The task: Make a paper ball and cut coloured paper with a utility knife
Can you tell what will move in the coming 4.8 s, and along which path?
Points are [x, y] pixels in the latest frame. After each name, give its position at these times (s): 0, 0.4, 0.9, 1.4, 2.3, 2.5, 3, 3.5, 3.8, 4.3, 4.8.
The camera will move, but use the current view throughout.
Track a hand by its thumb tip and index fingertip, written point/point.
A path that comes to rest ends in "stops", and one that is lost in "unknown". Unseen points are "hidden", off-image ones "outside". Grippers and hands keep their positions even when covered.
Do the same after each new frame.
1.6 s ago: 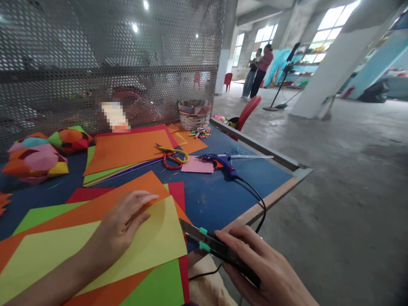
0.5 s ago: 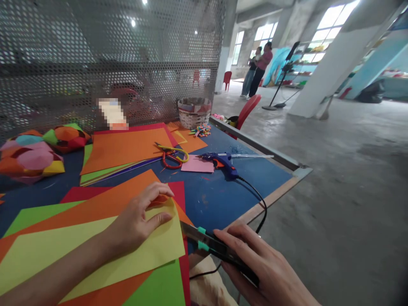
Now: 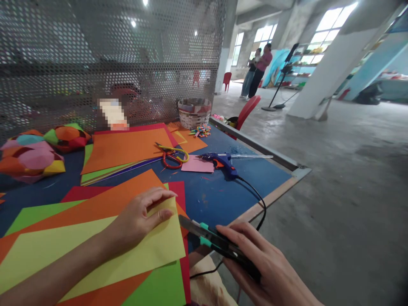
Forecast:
black and green utility knife: [219, 244] [209, 202] [182, 190] [184, 192] [218, 231] [219, 239] [226, 273] [227, 277] [226, 284] [226, 287] [223, 294]
folded yellow paper sheet: [110, 251] [108, 259] [93, 268] [96, 268] [92, 264] [92, 266] [86, 270] [89, 262] [94, 258] stops
left hand: [173, 207]/[175, 198] [168, 206]/[168, 200] [161, 214]/[163, 207] [161, 217]/[164, 211] [159, 205]/[152, 218] [163, 209]/[154, 219] [163, 209]/[158, 216] [164, 241]/[181, 222] [167, 247]/[183, 223] stops
right hand: [233, 254]/[219, 227] [191, 222]/[199, 214] [156, 220]/[174, 200] [160, 221]/[178, 202] [210, 235]/[224, 244] [212, 246]/[219, 254] [212, 270]/[206, 264] [210, 270]/[216, 280] [210, 275]/[225, 291] [208, 281]/[232, 303] [206, 281]/[227, 305]

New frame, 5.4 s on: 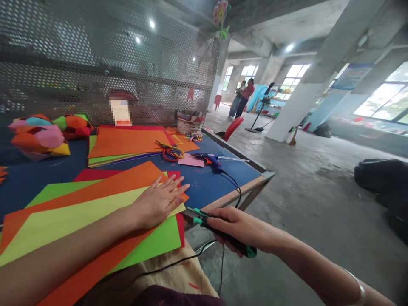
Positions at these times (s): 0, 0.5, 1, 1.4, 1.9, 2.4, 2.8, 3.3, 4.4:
black and green utility knife: [215, 227] [211, 230] [206, 233] [205, 236] [200, 237] [200, 239] [200, 238] [213, 229] [213, 231]
folded yellow paper sheet: [112, 218] [109, 215] [108, 216] [108, 217] [108, 217] [109, 216] [104, 228] [124, 225] [128, 221]
left hand: [185, 199]/[188, 187] [165, 209]/[179, 200] stops
right hand: [202, 222]/[213, 232] [199, 224]/[210, 235] [197, 226]/[208, 240] [196, 229]/[207, 245] [191, 230]/[196, 247] [190, 231]/[198, 249] [189, 232]/[194, 244] [201, 221]/[211, 236] [200, 224]/[212, 237]

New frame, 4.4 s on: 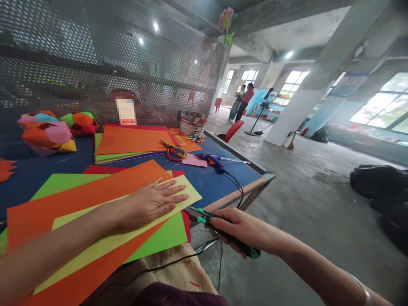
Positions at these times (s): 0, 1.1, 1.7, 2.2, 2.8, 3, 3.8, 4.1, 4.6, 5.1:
black and green utility knife: [219, 228] [209, 237] [203, 245] [196, 260] [190, 266] [192, 263] [195, 255] [196, 259] [192, 260] [189, 262]
right hand: [206, 221]/[218, 233] [197, 229]/[209, 245] [192, 235]/[206, 253] [188, 250]/[192, 266] [180, 254]/[188, 276] [180, 253]/[195, 276] [186, 245]/[201, 268] [185, 249]/[202, 274] [181, 248]/[196, 271] [178, 250]/[194, 274]

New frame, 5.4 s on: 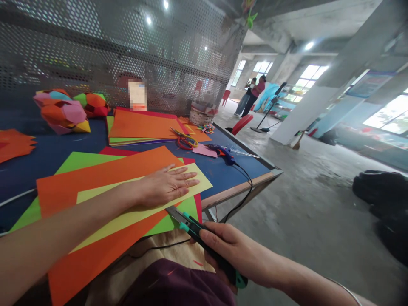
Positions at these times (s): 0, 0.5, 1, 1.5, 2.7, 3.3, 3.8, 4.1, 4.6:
black and green utility knife: [203, 241] [199, 245] [196, 247] [192, 249] [213, 239] [214, 232] [212, 238] stops
folded yellow paper sheet: [151, 198] [151, 198] [151, 198] [151, 198] [160, 205] [165, 199] [164, 196] [165, 196] hidden
left hand: [189, 191]/[200, 183] [189, 191]/[200, 183] [189, 191]/[200, 183] [189, 191]/[200, 183] [175, 174]/[174, 167] [185, 193]/[193, 182] [185, 192]/[193, 180] [186, 195]/[193, 180] unknown
right hand: [194, 231]/[208, 253] [192, 233]/[199, 253] [189, 236]/[196, 257] [186, 238]/[194, 259] [204, 229]/[216, 252] [205, 221]/[217, 243] [203, 227]/[214, 249] [202, 229]/[214, 252] [201, 231]/[214, 252]

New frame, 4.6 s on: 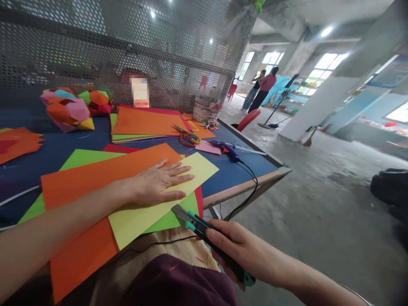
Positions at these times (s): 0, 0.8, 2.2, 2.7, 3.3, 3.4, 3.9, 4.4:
black and green utility knife: [210, 240] [205, 248] [200, 251] [198, 251] [194, 251] [202, 251] [212, 235] [210, 240]
folded yellow paper sheet: hidden hidden [166, 193] [167, 194] [159, 193] [166, 194] [174, 183] [173, 183]
right hand: [200, 230]/[215, 251] [197, 238]/[199, 260] [191, 240]/[193, 263] [189, 244]/[186, 259] [192, 246]/[195, 263] [193, 243]/[196, 260] [201, 227]/[215, 246] [199, 229]/[211, 248]

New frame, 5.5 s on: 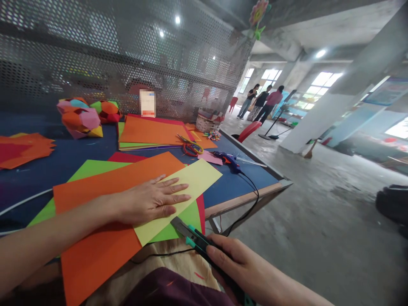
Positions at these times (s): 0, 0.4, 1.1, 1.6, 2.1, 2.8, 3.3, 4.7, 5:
black and green utility knife: [210, 256] [210, 255] [209, 256] [208, 257] [208, 259] [207, 254] [208, 248] [208, 245] [208, 249]
left hand: [178, 211]/[191, 199] [177, 211]/[191, 199] [171, 241]/[189, 206] [169, 245]/[189, 206] [171, 236]/[188, 206] unknown
right hand: [199, 244]/[210, 267] [201, 245]/[207, 267] [200, 243]/[212, 264] [203, 247]/[201, 265] [201, 256]/[198, 268] [203, 245]/[212, 265] [204, 241]/[211, 260] [205, 237]/[216, 257] [205, 242]/[213, 263]

